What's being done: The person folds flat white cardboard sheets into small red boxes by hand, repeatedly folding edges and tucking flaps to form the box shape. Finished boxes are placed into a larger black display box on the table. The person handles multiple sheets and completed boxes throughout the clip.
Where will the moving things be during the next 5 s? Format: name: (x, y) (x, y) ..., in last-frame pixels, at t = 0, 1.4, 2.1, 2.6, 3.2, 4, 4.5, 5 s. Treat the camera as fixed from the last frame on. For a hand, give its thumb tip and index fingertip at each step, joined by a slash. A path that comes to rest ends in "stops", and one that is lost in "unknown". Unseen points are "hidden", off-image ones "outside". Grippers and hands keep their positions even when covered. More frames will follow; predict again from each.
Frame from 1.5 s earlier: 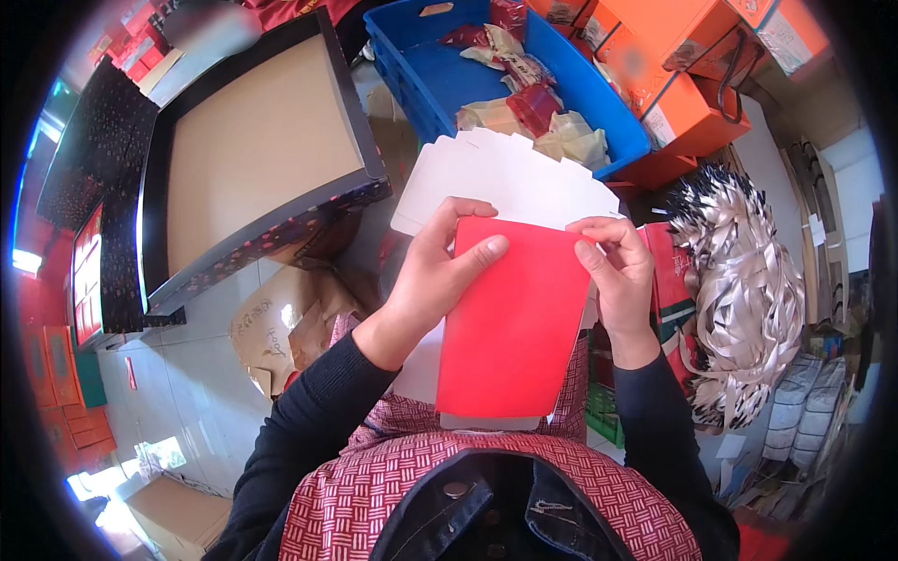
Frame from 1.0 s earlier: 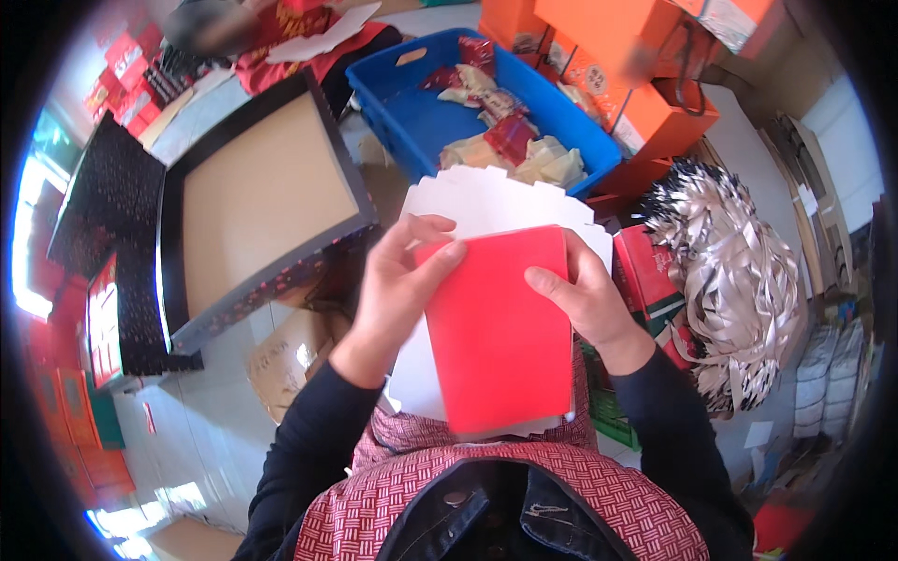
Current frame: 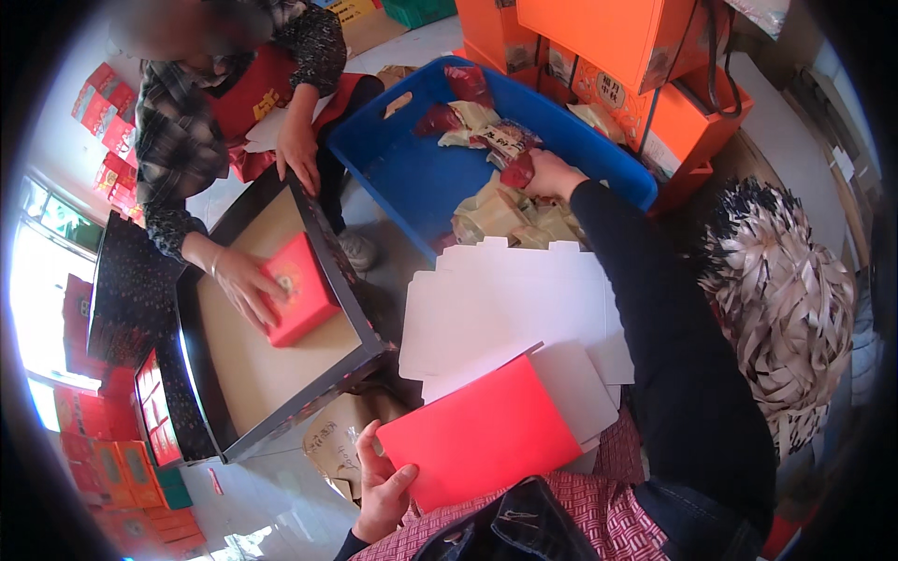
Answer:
red printed cardboard box: (480, 435) (495, 556) (513, 504) (498, 508) (498, 501) (501, 508) (514, 494) (511, 496)
left hand: (412, 467)/(374, 420) (453, 513)/(439, 495) (460, 432)/(474, 419) (470, 445)/(471, 426) (473, 449)/(459, 404) (480, 449)/(483, 428) (464, 442)/(467, 422) (498, 442)/(489, 421)
right hand: (528, 189)/(532, 161) (558, 493)/(611, 418) (585, 409)/(582, 401) (501, 442)/(480, 417) (508, 415)/(489, 404) (516, 418)/(504, 414) (562, 400)/(554, 388) (566, 426)/(558, 415)

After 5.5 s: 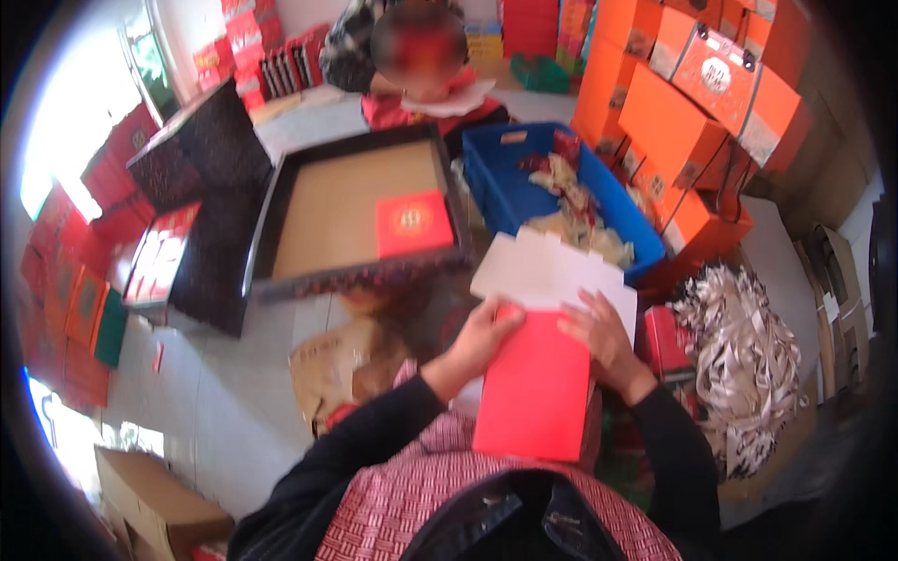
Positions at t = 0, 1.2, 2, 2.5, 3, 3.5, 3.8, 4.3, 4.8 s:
red printed cardboard box: (535, 383) (352, 223) (365, 221) (358, 226) stops
red and white cardboard box blank: (550, 283) (550, 283) (550, 283) (549, 339) (557, 347) (557, 347) (555, 353) (550, 367) (548, 374)
left hand: (518, 315)/(520, 315) (331, 240)/(324, 240) (366, 228)/(350, 201) (466, 360)/(477, 344) (492, 417)/(502, 394) (512, 418)/(507, 408) (484, 419)/(482, 416) (472, 449)/(476, 426) (483, 459)/(490, 436)
right hand: (571, 349)/(560, 325) (541, 300)/(538, 282) (542, 328)/(533, 321) (528, 429)/(546, 401) (569, 440)/(574, 430) (574, 446)/(575, 437) (604, 446)/(609, 422) (571, 470)/(582, 447) (577, 472)/(586, 455)

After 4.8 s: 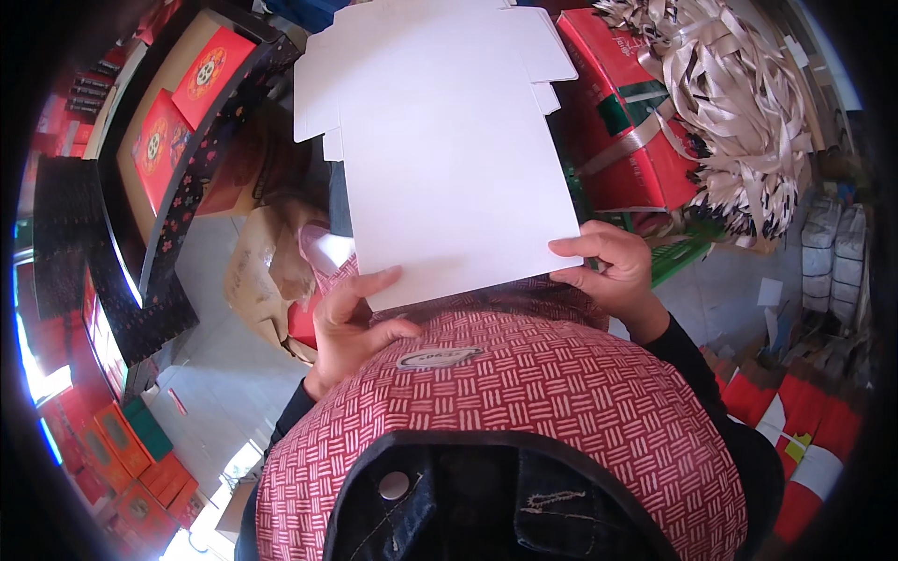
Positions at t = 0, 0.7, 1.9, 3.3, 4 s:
red and white cardboard box blank: (442, 151) (449, 134) (459, 182) (475, 189) (454, 196)
left hand: (411, 314)/(402, 279) (396, 263)/(389, 265) (396, 238)/(382, 190) (381, 173)/(407, 175) (366, 172)/(397, 180)
right hand: (553, 278)/(555, 249) (540, 245)/(541, 249) (526, 373)/(511, 353) (375, 115)/(383, 134) (366, 124)/(361, 130)

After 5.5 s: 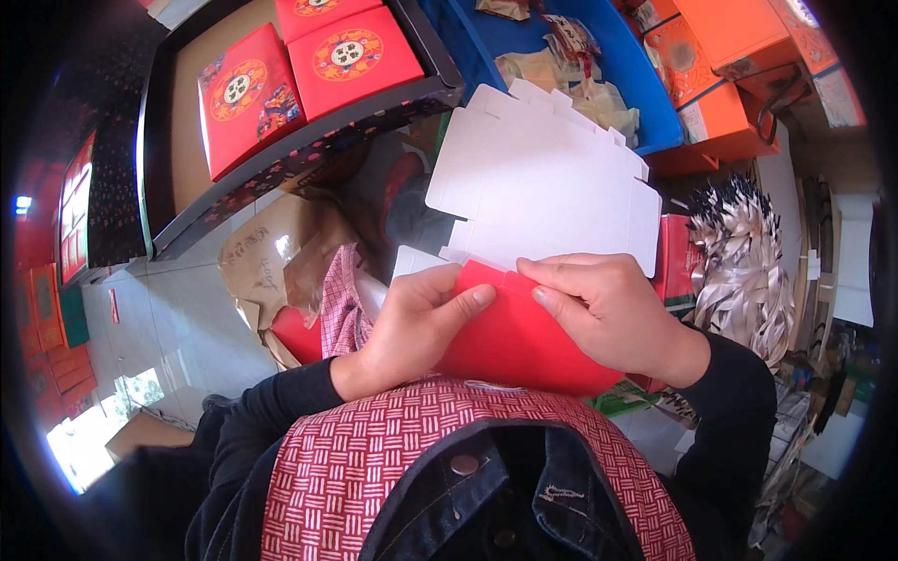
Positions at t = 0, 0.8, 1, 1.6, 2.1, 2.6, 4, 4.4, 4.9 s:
red and white cardboard box blank: (522, 334) (526, 343) (525, 346) (559, 326) (595, 217) (576, 234) (579, 231) (591, 244) (572, 254)
left hand: (487, 292)/(496, 289) (492, 295)/(504, 297) (490, 294)/(502, 297) (508, 246)/(510, 257) (582, 386)/(589, 360) (569, 300)/(573, 258) (574, 300)/(575, 251) (566, 329)/(574, 282) (502, 373)/(508, 368)
right hand: (544, 290)/(526, 272) (548, 313)/(530, 295) (548, 319)/(531, 302) (652, 377)/(643, 276) (598, 293)/(608, 256) (632, 302)/(616, 249) (605, 311)/(618, 266) (615, 295)/(611, 231) (584, 284)/(592, 246)

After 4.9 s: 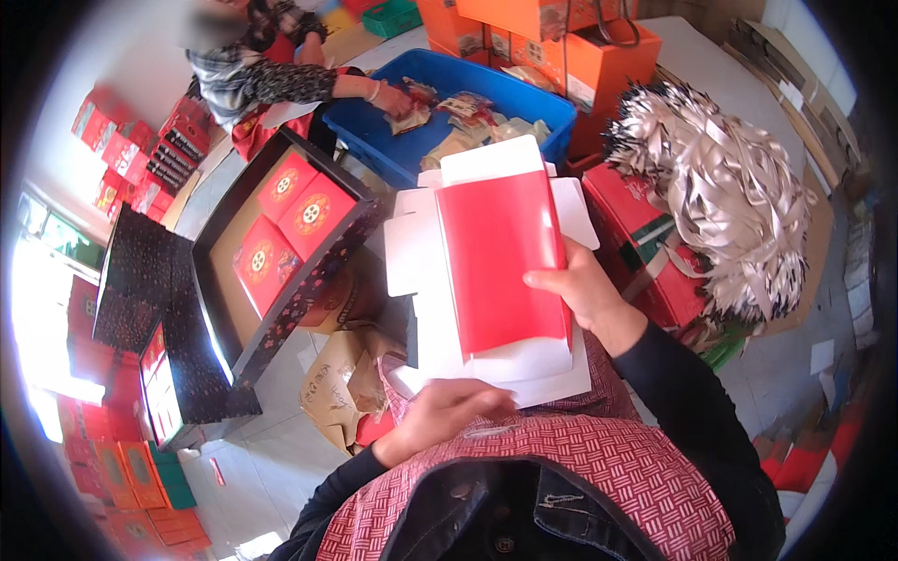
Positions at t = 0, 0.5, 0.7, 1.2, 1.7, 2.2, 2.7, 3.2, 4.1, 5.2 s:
red and white cardboard box blank: (502, 259) (479, 310) (478, 304) (482, 288) (474, 287) (474, 282) (466, 278) (464, 284) (476, 287) (432, 332)
pale gold snack packet: (456, 146) (456, 146) (456, 146) (456, 146) (456, 146) (456, 146) (456, 146) (456, 146) (456, 146) (445, 162)
left hand: (487, 380)/(501, 377) (459, 317)/(411, 264) (434, 271)/(412, 231) (417, 233)/(436, 226) (414, 237)/(428, 228) (432, 244)/(437, 223) (430, 250)/(402, 218) (434, 250)/(417, 219) (420, 244)/(419, 235) (358, 341)/(352, 323)
right hand: (525, 275)/(520, 245) (517, 278)/(525, 208) (513, 254)/(503, 205) (517, 208)/(503, 180) (497, 200)/(483, 170) (448, 174)/(446, 201) (447, 217)/(424, 212) (441, 218)/(428, 215) (507, 212)/(501, 206) (461, 164)/(445, 152)

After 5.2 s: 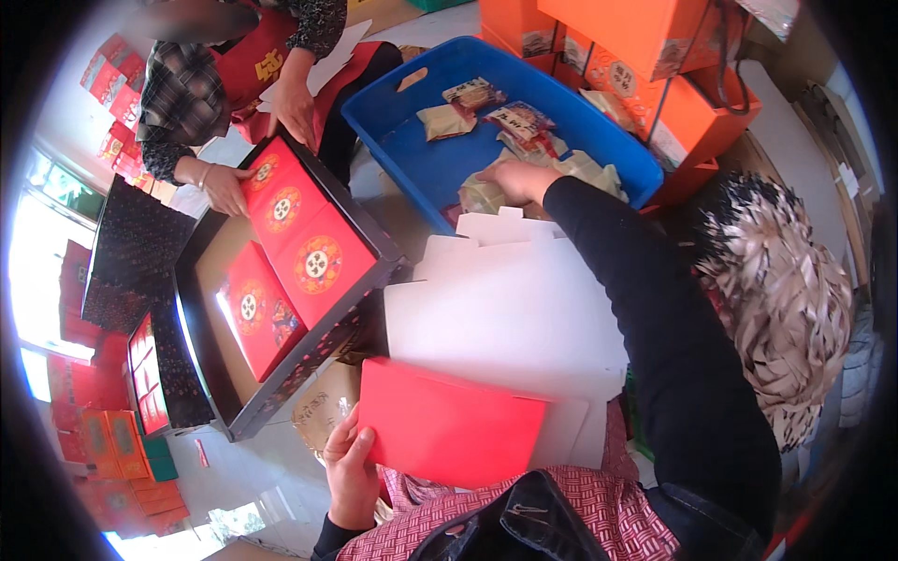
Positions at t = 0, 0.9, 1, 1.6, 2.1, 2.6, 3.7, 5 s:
red and white cardboard box blank: (452, 425) (439, 399) (439, 393) (473, 437) (512, 485) (505, 457) (496, 452) (499, 464)
pale gold snack packet: (485, 194) (506, 438) (483, 464) hidden hidden hidden hidden hidden
left hand: (367, 431)/(360, 401) (407, 471)/(403, 428) (416, 474)/(410, 430) (474, 489)/(471, 446) (446, 446)/(459, 405) (444, 404)/(460, 387) (451, 407)/(459, 379) (472, 422)/(461, 399)
right hand: (504, 196)/(485, 176) (533, 386)/(608, 273) (511, 434)/(571, 325) (496, 497)/(573, 383) (558, 465)/(587, 394) (583, 345)/(553, 349) (499, 390)/(479, 385) (576, 410)/(527, 404)

